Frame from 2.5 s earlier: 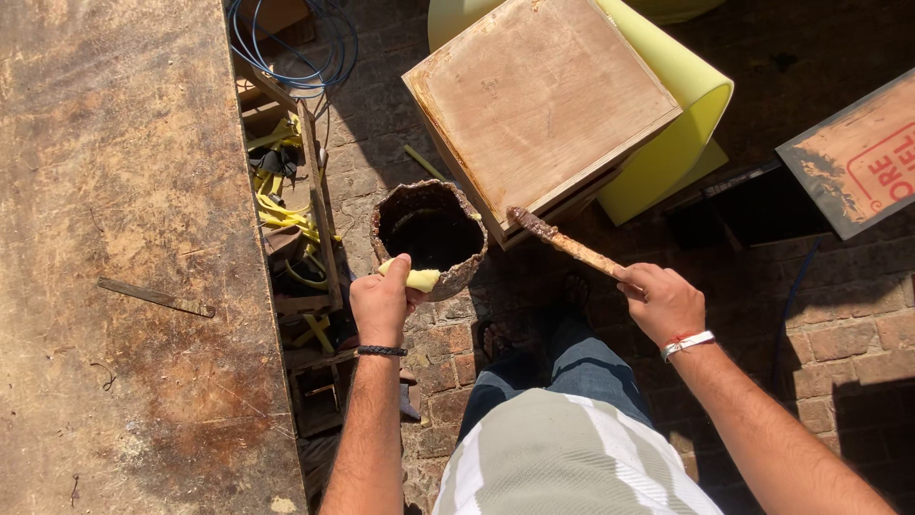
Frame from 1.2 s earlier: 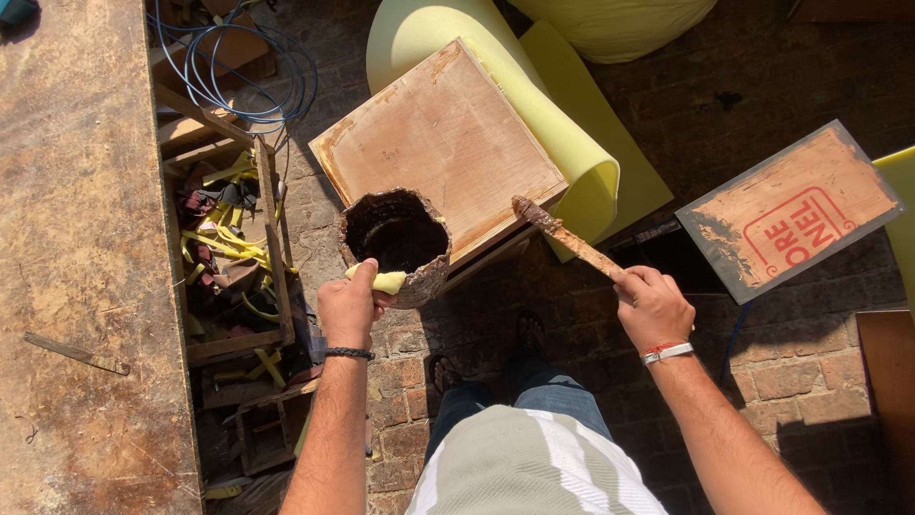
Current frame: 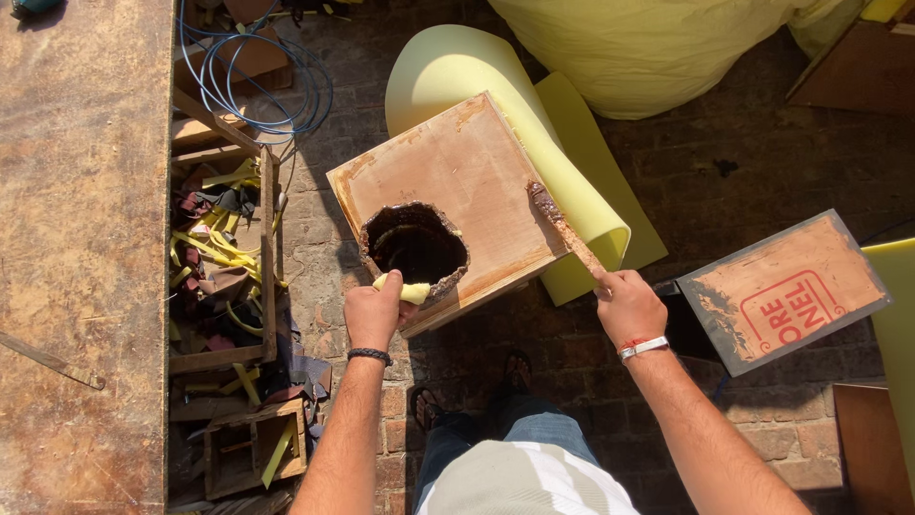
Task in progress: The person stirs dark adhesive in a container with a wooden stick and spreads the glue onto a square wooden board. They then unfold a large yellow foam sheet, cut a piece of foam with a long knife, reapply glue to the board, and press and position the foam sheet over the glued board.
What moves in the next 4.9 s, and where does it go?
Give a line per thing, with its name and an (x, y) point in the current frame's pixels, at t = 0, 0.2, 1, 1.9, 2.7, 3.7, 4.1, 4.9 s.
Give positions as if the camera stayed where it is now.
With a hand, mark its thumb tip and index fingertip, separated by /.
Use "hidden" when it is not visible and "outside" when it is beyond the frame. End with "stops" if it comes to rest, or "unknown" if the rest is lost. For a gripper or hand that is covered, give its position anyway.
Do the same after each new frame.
crusty glue can with foam grip: (415, 252) (409, 261) (352, 297) (334, 307) (341, 291) (369, 276) (325, 300) (314, 307)
wooden glue stick: (569, 236) (601, 301) (528, 205) (486, 266) (473, 201) (529, 192) (405, 205) (456, 301)
left hand: (396, 272)/(404, 300) (392, 278)/(401, 300) (332, 323)/(345, 339) (312, 331)/(330, 351) (320, 316)/(335, 334) (346, 299)/(357, 323) (306, 324)/(324, 344) (295, 331)/(312, 352)
right hand: (599, 290)/(596, 277) (617, 361)/(620, 348) (555, 240)/(561, 234) (528, 268)/(519, 263) (497, 216)/(496, 219) (548, 219)/(546, 223) (428, 215)/(432, 220) (499, 325)/(498, 321)

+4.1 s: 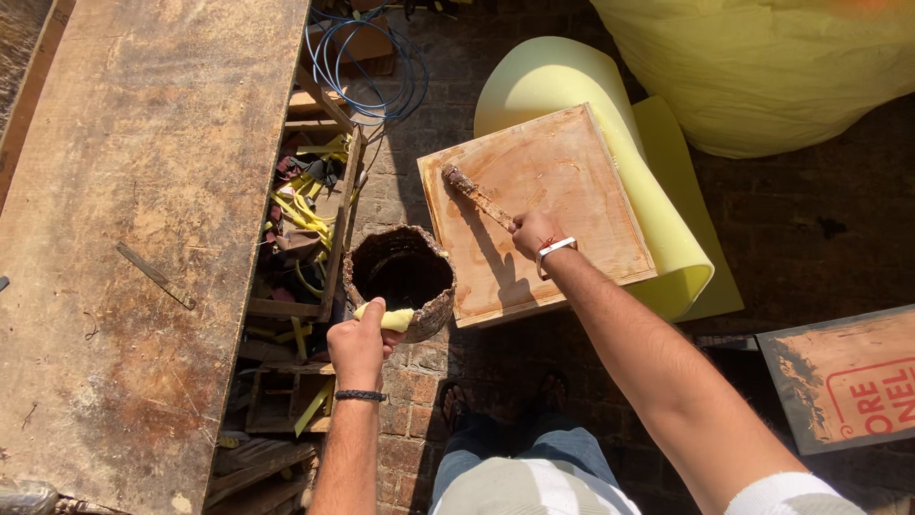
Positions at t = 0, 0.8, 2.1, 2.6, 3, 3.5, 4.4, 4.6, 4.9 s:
crusty glue can with foam grip: (400, 282) (386, 289) (399, 276) (453, 274) (433, 286) (398, 293) (440, 287) (439, 279) (424, 275)
wooden glue stick: (489, 207) (513, 315) (611, 196) (549, 386) (623, 362) (523, 379) (679, 281) (639, 248) (580, 285)
left hand: (379, 301)/(391, 323) (368, 304)/(378, 328) (380, 294)/(388, 318) (426, 280)/(428, 305) (406, 293)/(410, 316) (377, 303)/(385, 323) (412, 297)/(417, 321) (413, 293)/(421, 313) (400, 293)/(410, 313)
right hand: (509, 221)/(511, 227) (557, 345)/(556, 341) (629, 224)/(624, 230) (597, 421)/(595, 404) (634, 407)/(633, 391) (568, 413)/(567, 398) (698, 323)/(706, 311) (652, 291)/(656, 277) (623, 306)/(614, 294)

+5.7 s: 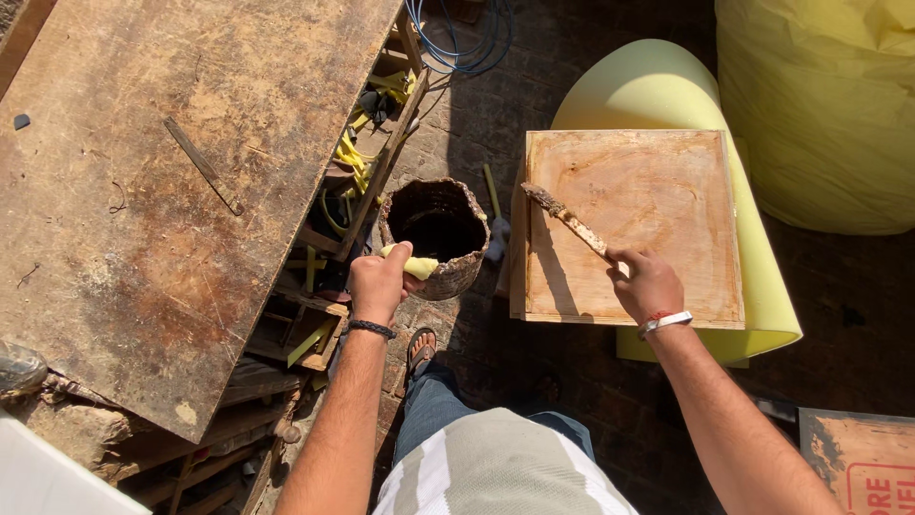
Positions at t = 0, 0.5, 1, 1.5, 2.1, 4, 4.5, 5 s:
crusty glue can with foam grip: (435, 236) (325, 205) (139, 270) (133, 285) stops
wooden glue stick: (578, 229) (271, 180) (77, 199) (66, 211) stops
large yellow foam sheet: (686, 114) (686, 114) (686, 114) (686, 114) (686, 114) outside (681, 6) (691, 152)
left hand: (406, 244)/(411, 273) (286, 217)/(295, 244) (131, 281)/(158, 289) (270, 268)/(277, 272) (659, 278)/(652, 281) (879, 252)/outside (519, 241)/(517, 237) (493, 263)/(480, 246)
right hand: (609, 266)/(611, 252) (355, 191)/(348, 182) (321, 256)/(318, 242) (569, 330)/(575, 322) (801, 367)/(749, 361) outside (491, 64)/outside (809, 234)/(799, 226)

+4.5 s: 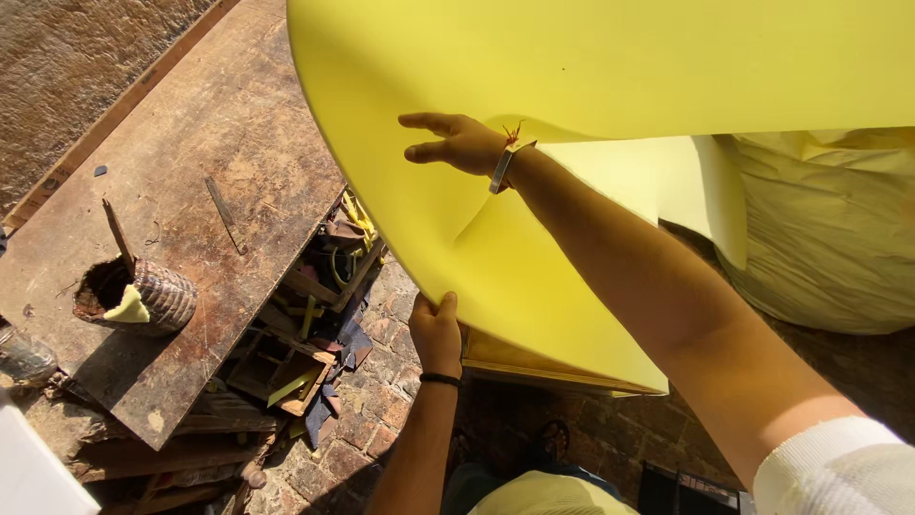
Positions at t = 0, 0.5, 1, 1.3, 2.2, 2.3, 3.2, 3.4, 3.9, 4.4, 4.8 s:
large yellow foam sheet: (558, 129) (608, 229) (573, 237) (542, 250) (474, 212) (449, 220) (515, 292) (522, 288) (505, 304) stops
left hand: (452, 293)/(453, 290) (437, 312)/(431, 298) (444, 262)/(445, 215) (435, 288)/(430, 231) (415, 290)/(412, 282) (413, 286)/(412, 282) (449, 327)/(438, 316) (445, 330)/(432, 314) (434, 350)/(431, 346) (436, 340)/(430, 332) (444, 345)/(440, 347)
right hand: (411, 159)/(406, 116) (697, 307)/(700, 302) (759, 121)/(675, 148) (553, 161)/(584, 163) unknown

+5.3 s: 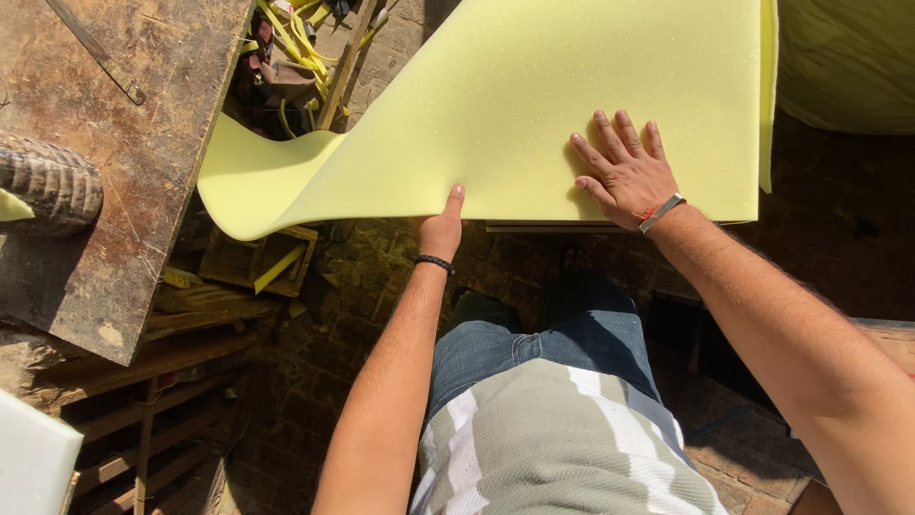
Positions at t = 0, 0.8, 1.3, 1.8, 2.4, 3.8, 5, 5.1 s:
large yellow foam sheet: (529, 122) (551, 75) stops
long metal knife blade: (94, 49) (94, 49) (94, 49) (94, 49) (94, 49) (94, 49) (74, 31) (78, 48)
left hand: (460, 183)/(456, 198) (738, 197)/(737, 151) (547, 59)/(527, 6) (528, 67)/(496, 22) (543, 128)/(508, 80) (98, 336)/(123, 262) outside/(57, 164) outside/(69, 159)
right hand: (570, 179)/(566, 131) (500, 200)/(494, 154) (508, 214)/(497, 172) (658, 9)/outside (620, 102)/(646, 50) (404, 21)/(358, 50) (134, 101)/(154, 82) (141, 101)/(158, 85)

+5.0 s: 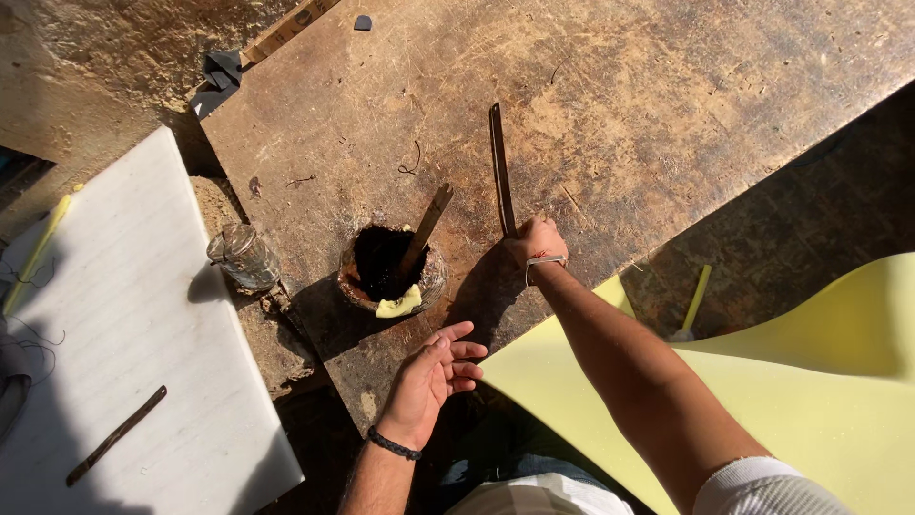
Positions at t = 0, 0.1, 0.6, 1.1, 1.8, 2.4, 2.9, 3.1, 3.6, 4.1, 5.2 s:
large yellow foam sheet: (772, 401) (772, 401) (772, 401) outside outside (890, 498) (825, 497) (788, 476) (752, 481) (820, 415) (807, 424)
long metal knife blade: (502, 172) (494, 182) (868, 391) outside outside outside outside outside outside outside outside
left hand: (443, 338)/(470, 328) (451, 335)/(479, 328) (614, 355)/(637, 369) (678, 363)/(638, 350) (781, 388)/(774, 390) (728, 348)/(726, 316) (896, 359)/(869, 337) (868, 323)/(838, 300) (839, 230)/(790, 226) outside outside
right hand: (503, 241)/(523, 231) (507, 243)/(522, 233) (763, 459)/(767, 451) outside outside outside outside outside outside outside outside

